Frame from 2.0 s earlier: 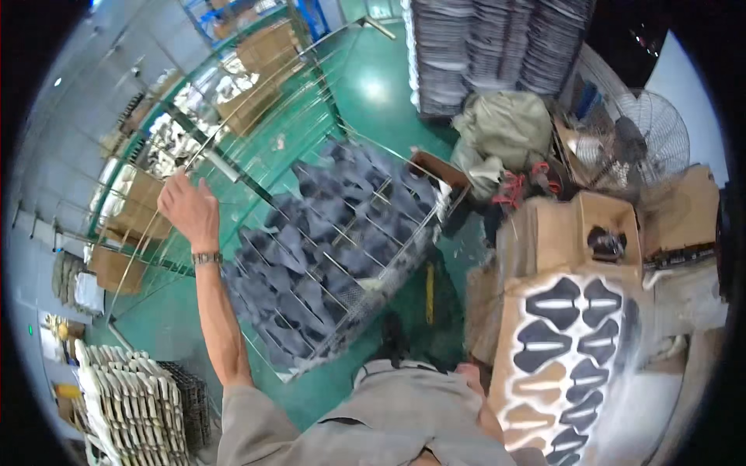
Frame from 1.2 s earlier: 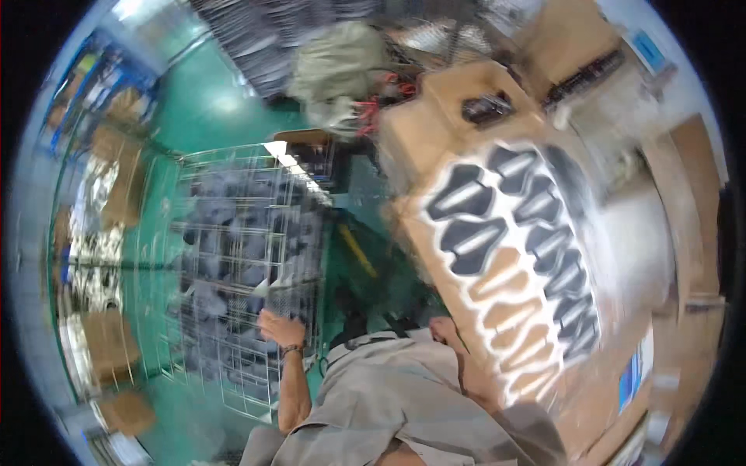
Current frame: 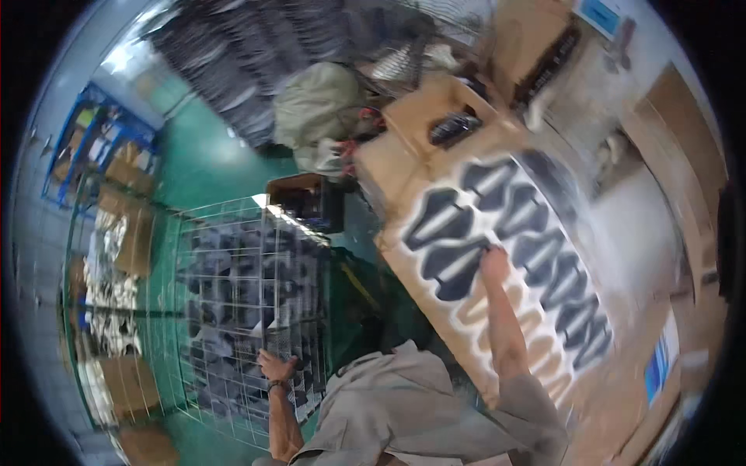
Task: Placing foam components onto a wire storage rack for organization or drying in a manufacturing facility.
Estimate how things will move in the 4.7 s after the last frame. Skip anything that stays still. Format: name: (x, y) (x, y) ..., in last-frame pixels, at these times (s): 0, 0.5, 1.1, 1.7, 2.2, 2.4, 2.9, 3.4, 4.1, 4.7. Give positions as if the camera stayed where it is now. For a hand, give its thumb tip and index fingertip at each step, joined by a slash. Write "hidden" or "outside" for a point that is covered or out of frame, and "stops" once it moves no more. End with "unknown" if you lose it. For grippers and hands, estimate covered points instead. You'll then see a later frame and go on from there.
dark gray foam piece: (452, 266) (459, 266) (457, 269) (306, 337) (242, 383) (205, 394) (177, 405) (180, 394) (184, 408) (181, 391)
left hand: (295, 357)/(258, 347) (306, 350)/(267, 345) (305, 350)/(267, 346) (309, 342)/(266, 343) (261, 376)/(290, 352) (273, 394)/(274, 370) (229, 391)/(237, 367) (206, 403)/(208, 383) (203, 409)/(204, 403) (183, 404)/(182, 403)
right hand: (486, 249)/(490, 247) (495, 250)/(497, 250) (490, 248)/(494, 245) (353, 317)/(350, 311) (269, 371)/(265, 371) (235, 368)/(236, 369) (198, 382)/(204, 384) (188, 332)/(199, 345) (206, 379)/(205, 371) (180, 382)/(180, 375)

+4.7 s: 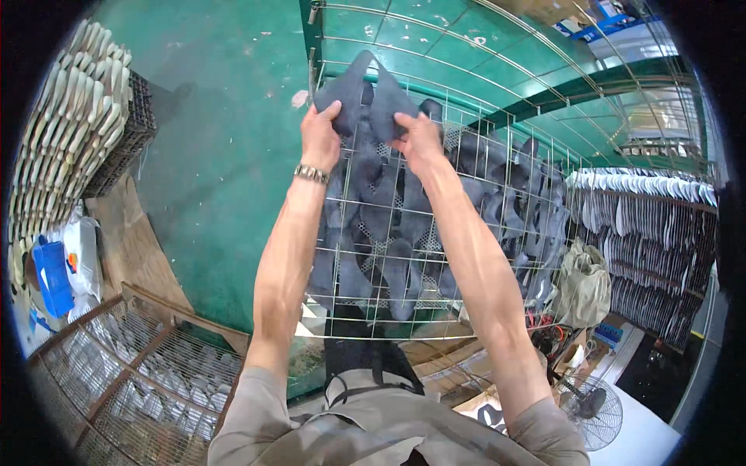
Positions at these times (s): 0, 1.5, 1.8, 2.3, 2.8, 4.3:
dark gray foam piece: (488, 418) (488, 418) (488, 418) (484, 415) (486, 412) (521, 431)
left hand: (338, 99)/(333, 88) (451, 299)/(459, 268) (448, 283)/(456, 252) unknown
right hand: (396, 114)/(400, 105) (455, 407)/(456, 403) (469, 428)/(469, 428) (478, 425)/(478, 427) (478, 424)/(477, 426) (518, 435)/(523, 425)

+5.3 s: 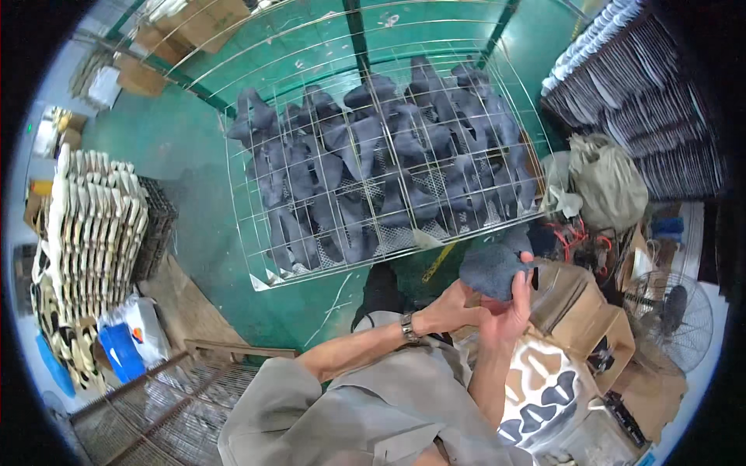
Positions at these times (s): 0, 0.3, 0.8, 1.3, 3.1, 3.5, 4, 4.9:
dark gray foam piece: (497, 267) (445, 215) (411, 177) (369, 158) (291, 66) (301, 86) (314, 96) (314, 96)
left hand: (494, 320)/(503, 273) (446, 237)/(457, 206) (412, 186)/(427, 165) (359, 166)/(379, 152) (281, 78)/(289, 67) (295, 112)/(298, 104) (284, 140)/(267, 133) (498, 257)/(496, 234)
right hand: (522, 276)/(525, 255) (480, 236)/(483, 216) (466, 186)/(448, 178) (429, 167)/(419, 160) (333, 63)/(332, 62) (328, 102)/(335, 100) (420, 196)/(418, 193) (537, 386)/(541, 386)

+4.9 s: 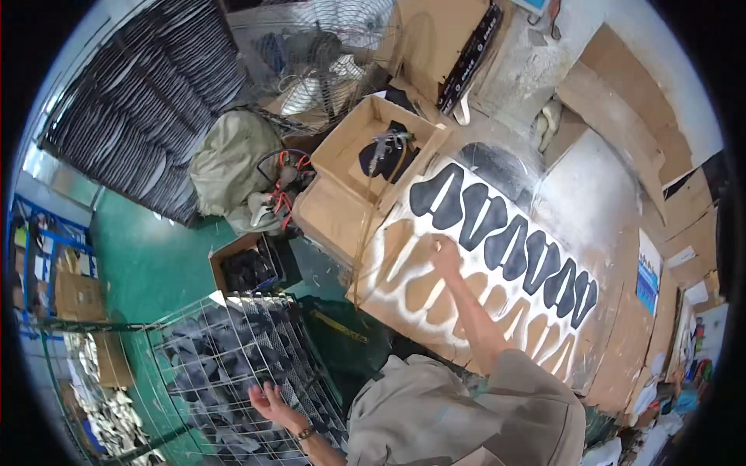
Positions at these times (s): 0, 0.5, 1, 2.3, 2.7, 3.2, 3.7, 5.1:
dark gray foam piece: (438, 195) (438, 195) (439, 196) (351, 292) (279, 360) (252, 393) (233, 415) (200, 422)
left hand: (265, 389)/(251, 386) (300, 387)/(295, 383) (317, 387)/(313, 383) (306, 353)/(314, 341) (265, 388)/(274, 365) (245, 408)/(241, 395) (227, 432)/(222, 417) (191, 432)/(191, 436)
right hand: (435, 244)/(435, 236) (462, 180)/(465, 173) (460, 178)/(462, 171) (347, 287)/(342, 281) (283, 350)/(277, 346) (249, 351)/(245, 357) (222, 375)/(220, 382) (208, 423)/(207, 417)

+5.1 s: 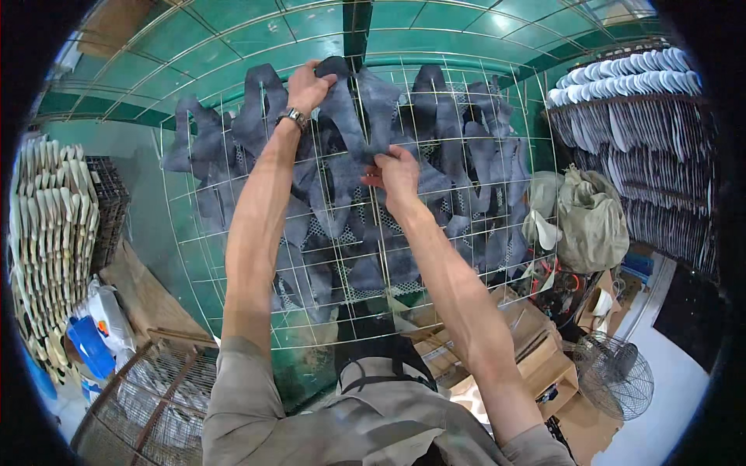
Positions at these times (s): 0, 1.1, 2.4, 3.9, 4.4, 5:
dark gray foam piece: (481, 429) (481, 429) (481, 429) (496, 436) (524, 402) (505, 392)
left hand: (336, 76)/(320, 66) (428, 283)/(435, 264) (455, 373)/(462, 365) (455, 377)/(462, 368) (493, 431)/(510, 407) (510, 410)/(520, 383)
right hand: (376, 155)/(382, 147) (474, 341)/(475, 333) (472, 434)/(470, 435) (500, 447)/(505, 439) (536, 412)/(546, 398) (518, 408)/(528, 391)

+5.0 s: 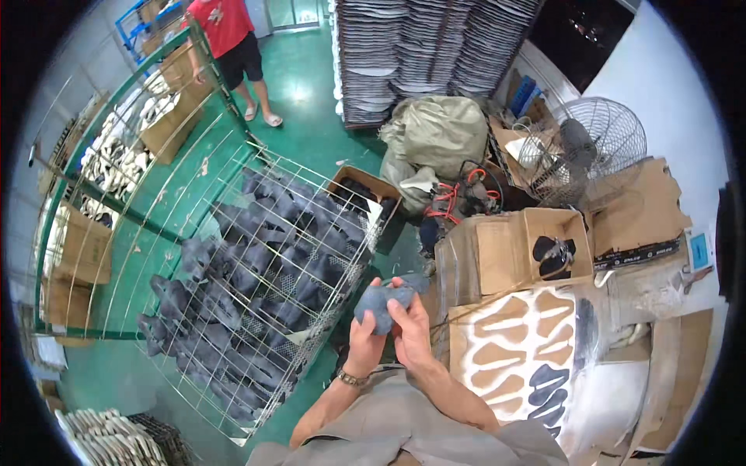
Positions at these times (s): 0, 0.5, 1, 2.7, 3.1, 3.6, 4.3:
dark gray foam piece: (386, 303) (378, 315) (372, 308) (365, 309) (328, 296) (301, 286) (357, 270)
left hand: (367, 309)/(380, 284) (377, 311)/(388, 292) (324, 303)/(357, 282) (302, 301)/(315, 291) (280, 297)/(292, 291) (270, 278)/(283, 270) (323, 257)/(337, 246)
right hand: (395, 301)/(398, 281) (422, 298)/(406, 303) (407, 304)/(400, 297) (410, 296)/(398, 299) (384, 297)/(368, 296) (386, 270)/(396, 262) (392, 275)/(391, 269)

